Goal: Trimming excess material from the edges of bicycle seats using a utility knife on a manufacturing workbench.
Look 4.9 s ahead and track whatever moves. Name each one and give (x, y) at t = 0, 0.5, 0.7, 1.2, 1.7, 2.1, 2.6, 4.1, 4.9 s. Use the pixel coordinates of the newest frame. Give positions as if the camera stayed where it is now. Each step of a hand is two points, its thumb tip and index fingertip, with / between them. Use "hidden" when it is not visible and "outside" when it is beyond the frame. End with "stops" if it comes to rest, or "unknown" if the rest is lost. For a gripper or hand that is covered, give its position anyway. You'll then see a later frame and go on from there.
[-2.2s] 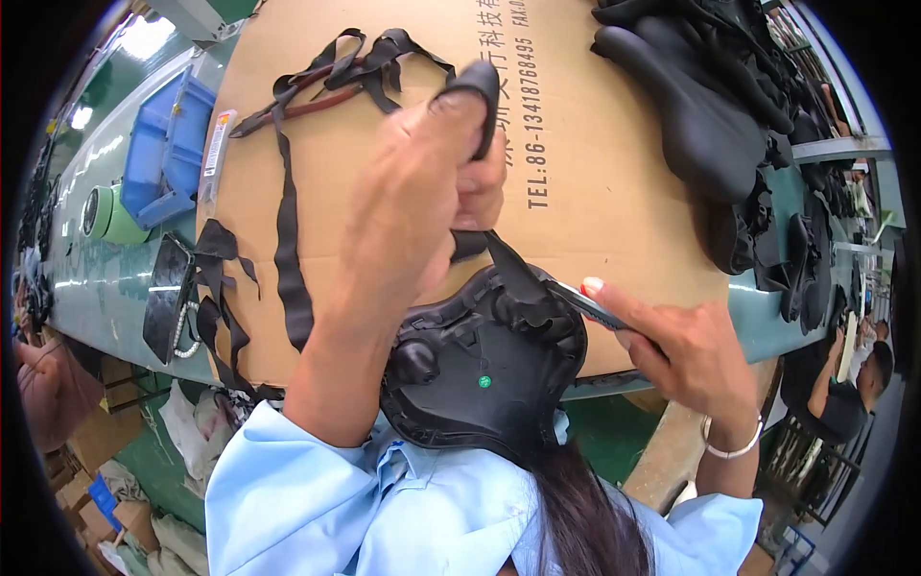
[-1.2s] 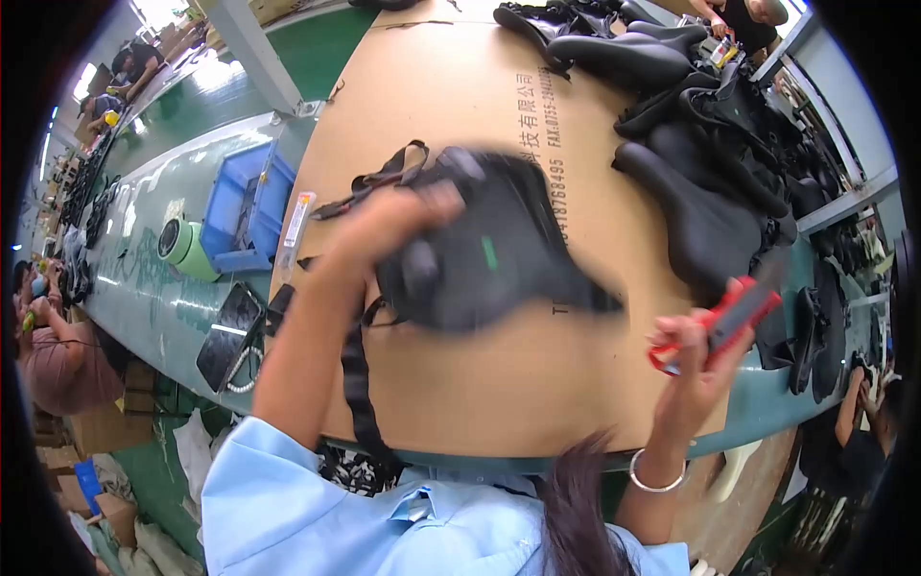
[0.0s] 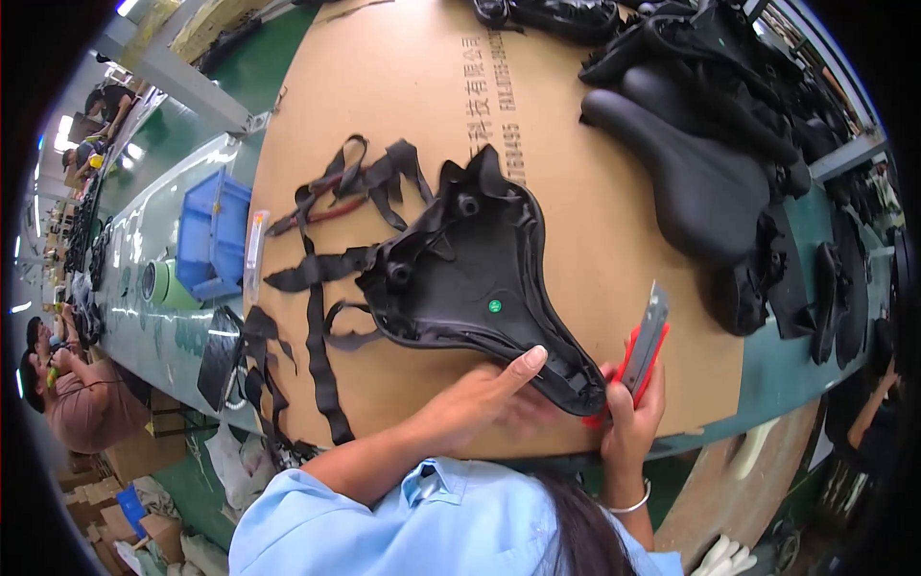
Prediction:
red utility knife: (642, 353) (620, 370) (578, 369) (592, 416) (606, 448) (574, 428) (589, 436) (601, 400) (591, 337)
black bicycle seat: (475, 281) (462, 321) (447, 321) (422, 340) (435, 352) (439, 343) (449, 351) (436, 385) (417, 367)
left hand: (544, 359)/(555, 375) (533, 326)/(509, 326) (521, 339)/(504, 334) (508, 349)/(499, 346) (500, 385)/(498, 373) (504, 365)/(500, 361) (545, 358)/(539, 347) (525, 373)/(513, 372) (501, 346)/(500, 349)
right hand: (612, 377)/(635, 345) (601, 392)/(622, 357) (584, 386)/(590, 336) (608, 446)/(600, 397) (609, 457)/(624, 419) (596, 451)/(556, 414) (598, 444)/(615, 389) (613, 414)/(618, 370) (622, 370)/(604, 321)

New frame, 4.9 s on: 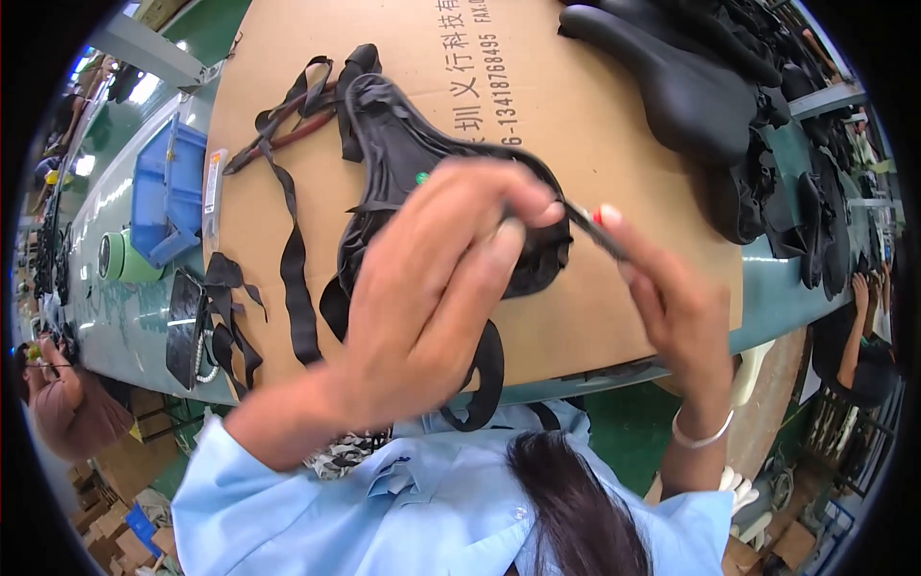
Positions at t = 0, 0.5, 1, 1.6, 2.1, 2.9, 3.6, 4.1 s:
red utility knife: (599, 235) (587, 240) (566, 326) (562, 313) (621, 257) (632, 334) (660, 289) (647, 311)
black bicycle seat: (439, 202) (444, 206) (507, 196) (435, 233) (479, 340) (484, 353) hidden hidden
black trim strip: (532, 213) (533, 152) (473, 95) (494, 187) (432, 230) (275, 157) (310, 236) (310, 236)
left hand: (520, 219)/(515, 230) (536, 112)/(525, 133) outside (485, 132)/(460, 144) (376, 179)/(406, 207) (346, 133)/(318, 100) outside outside
right hand: (635, 271)/(613, 213) (593, 272)/(596, 205) (575, 347)/(582, 281) (568, 341)/(565, 279) (633, 276)/(606, 221) (582, 379)/(652, 304) (635, 289)/(658, 266) (615, 321)/(637, 291)

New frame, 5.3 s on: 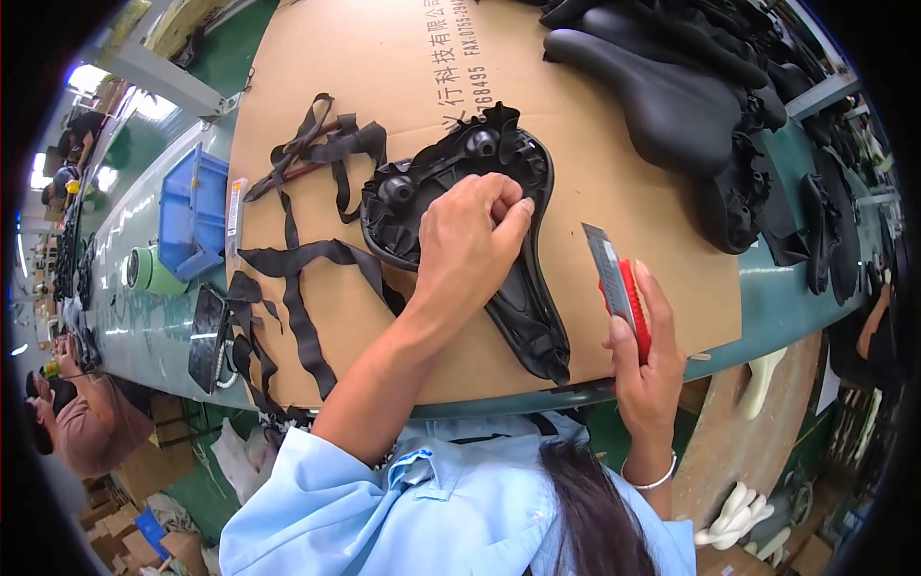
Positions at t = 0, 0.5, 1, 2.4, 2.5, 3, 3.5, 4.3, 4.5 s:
red utility knife: (620, 295) (563, 287) (656, 343) (644, 316) (645, 314) (653, 333) (567, 362) (557, 281) (508, 212)
black bicycle seat: (475, 223) (464, 228) (455, 223) (444, 255) (444, 255) (453, 259) (453, 268) (456, 270) (436, 288)
left hand: (524, 209)/(506, 210) (514, 214)/(505, 218) (555, 341)/(564, 313) (536, 297)/(532, 287) (537, 298)/(533, 286) (545, 276)/(534, 270) (553, 260)/(543, 252) (453, 201)/(443, 196) (448, 315)/(447, 307)
right hand: (620, 317)/(638, 270) (584, 303)/(580, 243) (624, 371)/(666, 313) (687, 338)/(626, 312) (687, 338)/(626, 311) (639, 358)/(650, 302) (576, 359)/(572, 307) (525, 299)/(552, 271) (500, 258)/(517, 220)

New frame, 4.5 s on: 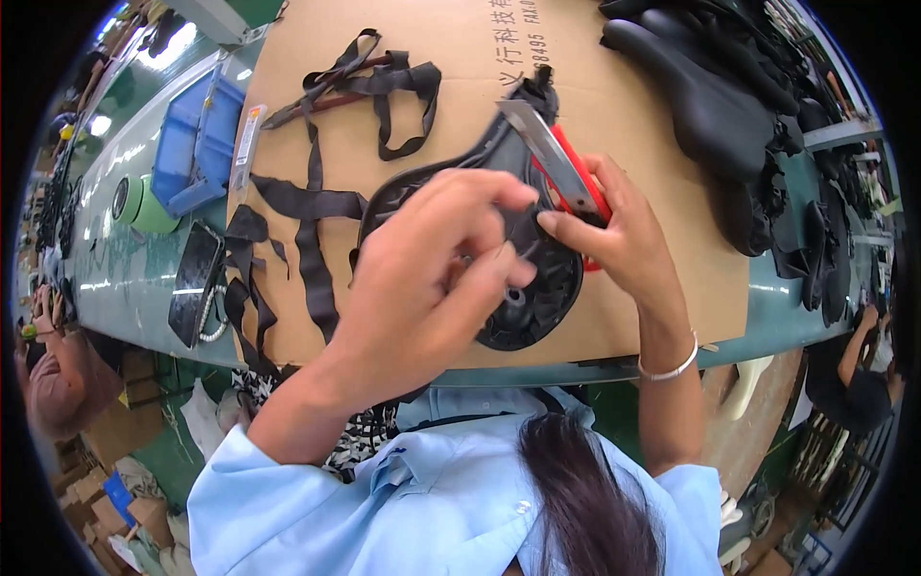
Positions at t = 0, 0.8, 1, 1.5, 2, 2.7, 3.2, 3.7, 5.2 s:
red utility knife: (558, 173) (582, 316) (584, 288) (576, 228) (607, 215) (602, 255) (608, 251) (585, 317) (612, 315)
black bicycle seat: (482, 238) (434, 228) (427, 214) (452, 190) (467, 202) (482, 200) (477, 223) (533, 203) (479, 298)
black trim strip: hidden hidden hidden (547, 181) (546, 222) (517, 179) (570, 209) (520, 51) (478, 123)
left hand: (508, 262)/(506, 254) (461, 221)/(465, 234) (472, 264)/(465, 286) (541, 170)/(504, 173) (522, 232)/(496, 226) (491, 151)/(446, 172) (560, 210)/(533, 203) outside/(501, 11) outside
right hand: (548, 217)/(563, 183) (610, 380)/(585, 301) (630, 328)/(612, 262) (609, 277)/(596, 211) (644, 261)/(622, 205) (640, 300)/(612, 243) (622, 283)/(612, 226) (585, 351)/(602, 294) (630, 357)/(624, 289)

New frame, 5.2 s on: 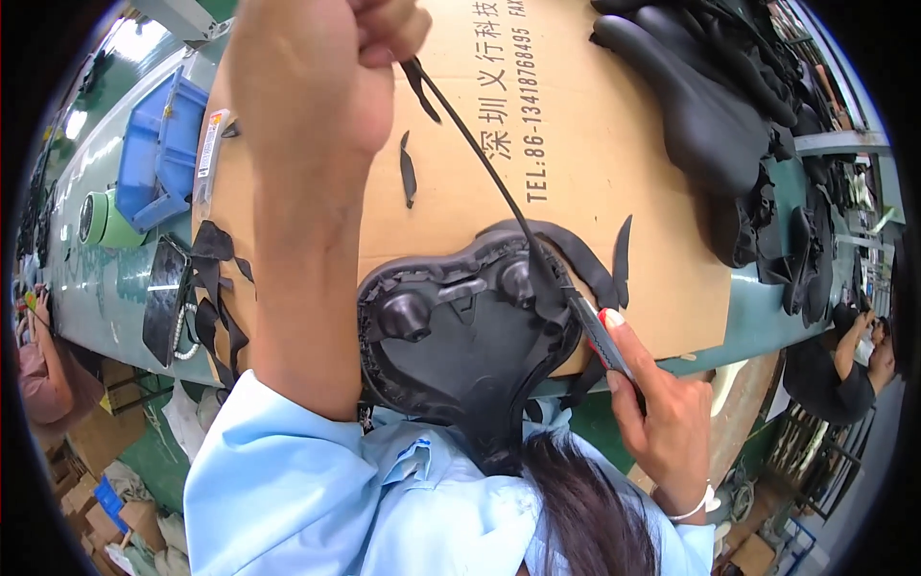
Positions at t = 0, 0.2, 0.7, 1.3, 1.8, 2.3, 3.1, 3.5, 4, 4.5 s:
red utility knife: (602, 340) (608, 357) (616, 251) (718, 286) (711, 321) (685, 288) (626, 214) (594, 251) (659, 338) (604, 313)
black bicycle seat: (468, 338) (496, 334) (464, 309) hidden hidden hidden hidden hidden hidden hidden
black bicycle seat: (698, 108) (698, 108) (698, 108) (698, 108) (705, 97) (520, 143) (495, 188) (501, 182) stops
black trim strip: (475, 147) (462, 151) (424, 227) hidden hidden hidden hidden hidden hidden hidden
bunch of black scrap strips: hidden (332, 89) (332, 89) (423, 127) (494, 329) stops
right hand: (617, 380)/(615, 316) (611, 403)/(622, 342) (557, 297)/(615, 227) (697, 285)/(722, 262) (691, 316)/(711, 295) (668, 289)/(688, 267) (639, 244)/(661, 186) (620, 290)/(621, 229) (655, 357)/(679, 313) (623, 341)/(592, 293)

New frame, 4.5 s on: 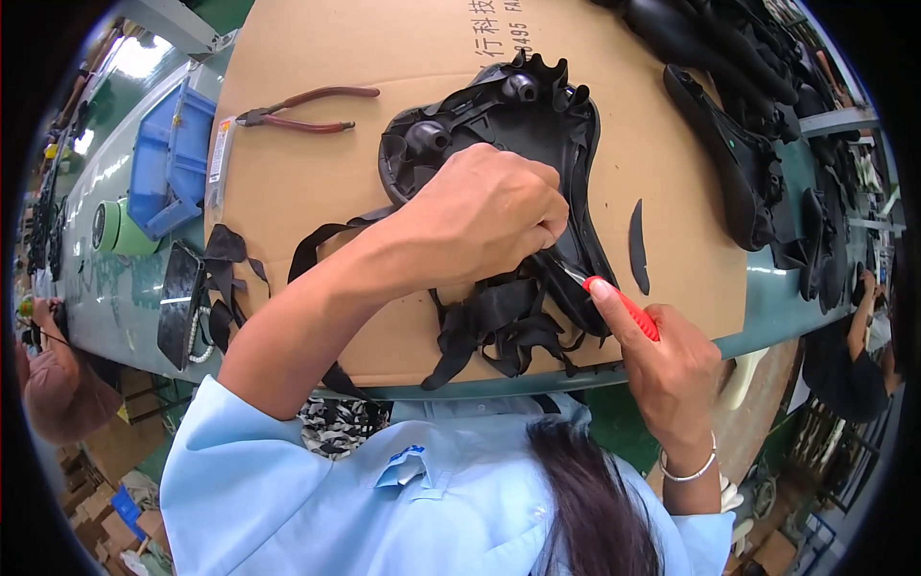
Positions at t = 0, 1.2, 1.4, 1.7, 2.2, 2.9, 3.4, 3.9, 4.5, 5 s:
red utility knife: (616, 302) (575, 393) (592, 377) (602, 327) (633, 281) (583, 285) (640, 218) (625, 236) (597, 329) (606, 306)
black bicycle seat: (504, 173) (491, 257) (494, 263) (463, 233) (433, 226) (419, 217) (526, 164) (508, 193) (583, 191) (503, 192)
black trim strip: hidden hidden hidden hidden hidden (505, 240) (614, 127) (595, 178) (618, 138) (582, 167)
left hand: (541, 230)/(535, 226) (602, 220)/(594, 213) (568, 159)/(564, 149) (378, 186)/(368, 187) (510, 244)/(483, 240) (474, 239)/(467, 231) (625, 53)/(627, 65) (596, 156)/(570, 159) (623, 23)/(643, 39) (578, 141)/(550, 142)
right hand: (637, 330)/(602, 281) (592, 411)/(588, 332) (611, 415)/(624, 337) (591, 350)/(608, 317) (641, 312)/(652, 257) (615, 339)/(608, 275) (644, 247)/(647, 197) (624, 272)/(627, 220) (597, 359)/(610, 306) (606, 328)/(606, 281)

